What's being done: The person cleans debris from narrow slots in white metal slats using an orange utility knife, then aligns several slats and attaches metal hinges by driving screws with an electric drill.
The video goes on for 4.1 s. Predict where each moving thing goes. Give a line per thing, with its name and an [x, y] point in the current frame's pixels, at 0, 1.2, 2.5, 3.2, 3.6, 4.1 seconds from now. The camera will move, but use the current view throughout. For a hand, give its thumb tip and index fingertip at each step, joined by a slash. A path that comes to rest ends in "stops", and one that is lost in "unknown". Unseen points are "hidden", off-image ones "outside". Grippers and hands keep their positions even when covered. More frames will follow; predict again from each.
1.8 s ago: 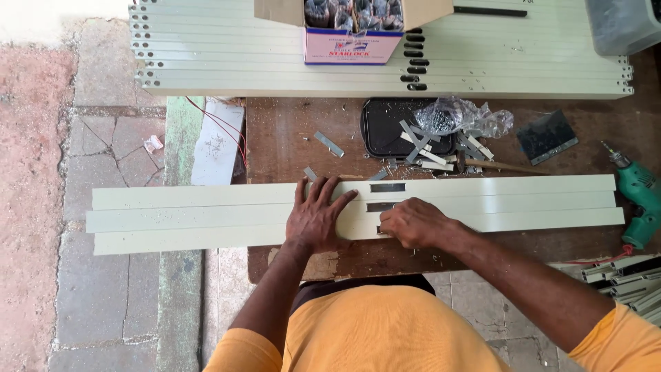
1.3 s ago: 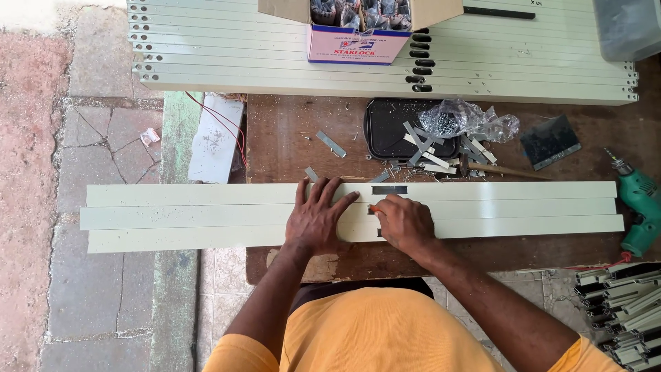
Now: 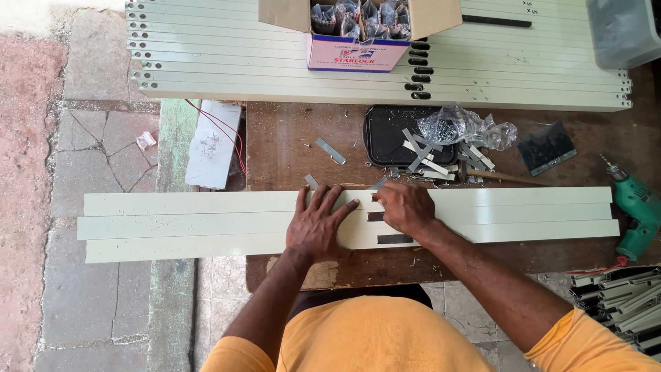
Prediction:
orange utility knife: [377, 197] hidden [372, 214] [375, 209] [403, 210] [394, 242]
right hand: [383, 199]/[383, 200] [378, 192]/[387, 195] [376, 216]/[381, 215] [371, 220]/[378, 213] [394, 210]/[402, 209] [391, 251]/[388, 239]

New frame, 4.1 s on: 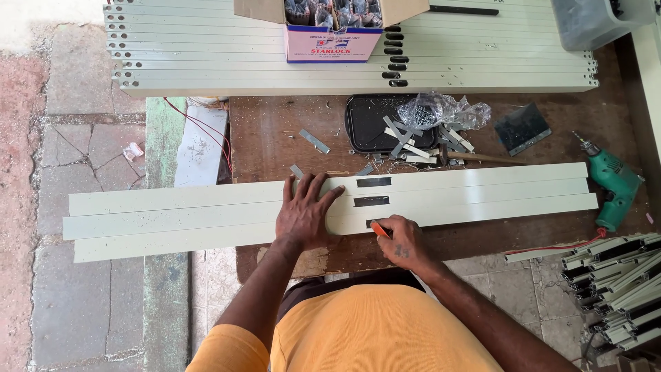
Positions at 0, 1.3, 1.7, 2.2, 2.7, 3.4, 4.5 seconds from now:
orange utility knife: [380, 229] [372, 232] [455, 206] [413, 220] [379, 232] [378, 229] [421, 200]
left hand: [337, 247]/[339, 189] [340, 252]/[339, 191] [339, 251]/[339, 190] [336, 251]/[337, 191] [338, 249]/[338, 189] [338, 247]/[342, 188] [361, 249]/[354, 197]
right hand: [378, 238]/[374, 227] [376, 244]/[375, 231] [460, 208]/[454, 200] [463, 203]/[454, 190] [383, 239]/[377, 216] [383, 237]/[378, 214] [420, 211]/[418, 204]

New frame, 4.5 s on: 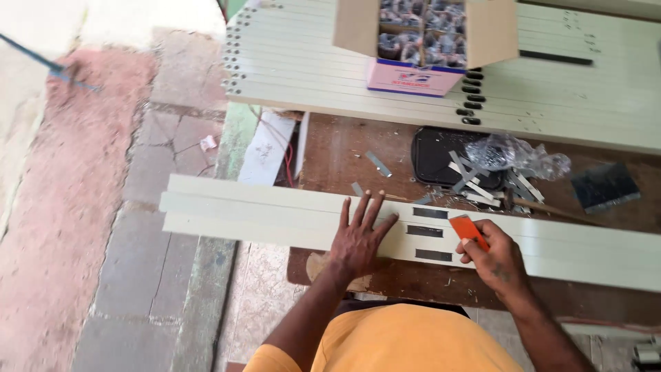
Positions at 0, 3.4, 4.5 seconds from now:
orange utility knife: [469, 232] [563, 189] [563, 189]
clear plastic latch packet: hidden [459, 64] [485, 281]
right hand: [465, 242]/[464, 234] [468, 83]/[477, 72] [475, 294]/[499, 298]

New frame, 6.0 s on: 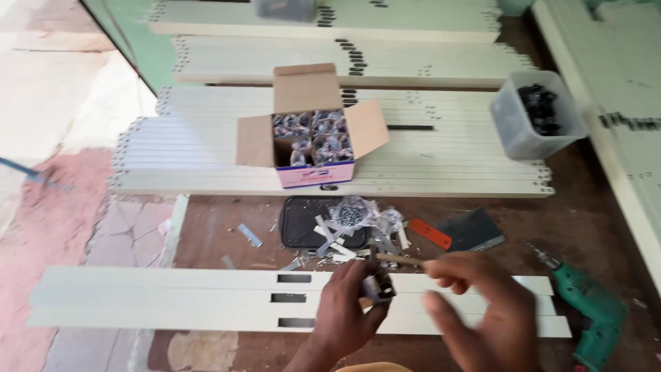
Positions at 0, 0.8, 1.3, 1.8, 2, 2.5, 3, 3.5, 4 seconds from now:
bronze sliding latch: hidden hidden hidden [298, 269] [291, 283] [292, 283] [293, 286] [289, 294] [289, 294]
clear plastic latch packet: [378, 286] [365, 285] [346, 290] [259, 327] [237, 340] [253, 333] [267, 326] [277, 321] [261, 327]
left hand: [380, 302]/[373, 274] [375, 296]/[364, 268] [350, 296]/[345, 273] [275, 326]/[261, 311] [254, 341]/[238, 326] [269, 331]/[254, 316] [280, 327]/[266, 311] [288, 324]/[274, 308] [275, 326]/[263, 311]
right hand: [420, 292]/[428, 265] [653, 95]/outside [360, 278]/[361, 275] [329, 277]/[331, 277] [317, 280]/[319, 277] [309, 290]/[314, 286] [309, 293]/[315, 286] [303, 293]/[306, 288] [325, 279]/[324, 273]

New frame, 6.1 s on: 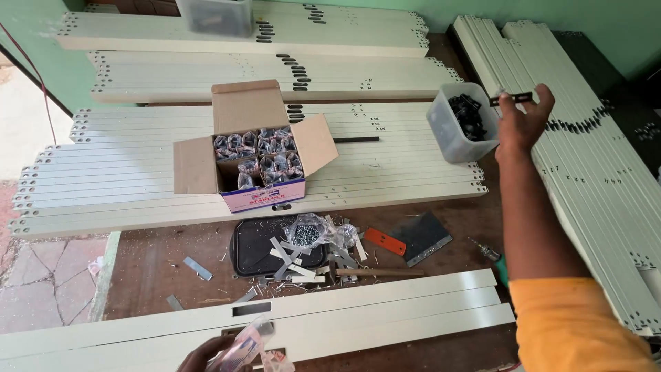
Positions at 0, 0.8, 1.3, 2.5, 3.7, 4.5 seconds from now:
clear plastic latch packet: [243, 346] [146, 83] hidden hidden hidden hidden
clear plastic latch packet: hidden [232, 176] [234, 172] [301, 324] [290, 360] [274, 368]
left hand: [244, 359]/[225, 339] [145, 258]/[25, 246] outside/[218, 352] [289, 352]/[286, 345] [306, 360]/[292, 334] [309, 358]/[285, 341]
right hand: [504, 95]/[539, 87] [354, 200]/[353, 196] [249, 170]/[260, 167] [304, 303]/[301, 287] [493, 157]/[495, 155] [291, 341]/[287, 333]

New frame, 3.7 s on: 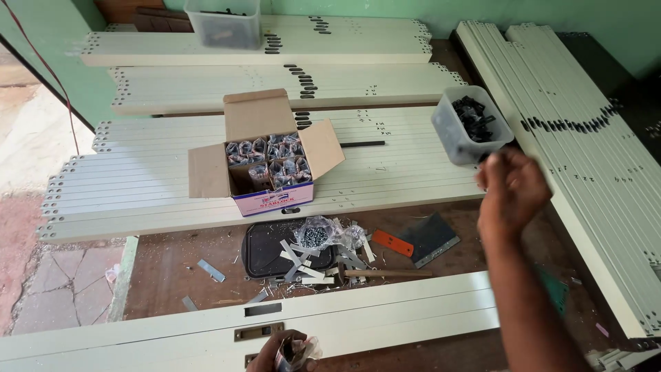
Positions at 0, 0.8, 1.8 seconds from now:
bronze sliding latch: hidden [294, 339] [266, 292]
clear plastic latch packet: [296, 352] [277, 350] outside
left hand: [314, 356]/[301, 331] [314, 350]/[292, 334] outside
right hand: [494, 156]/[496, 153] [296, 332]/[293, 324] [277, 295]/[280, 290]

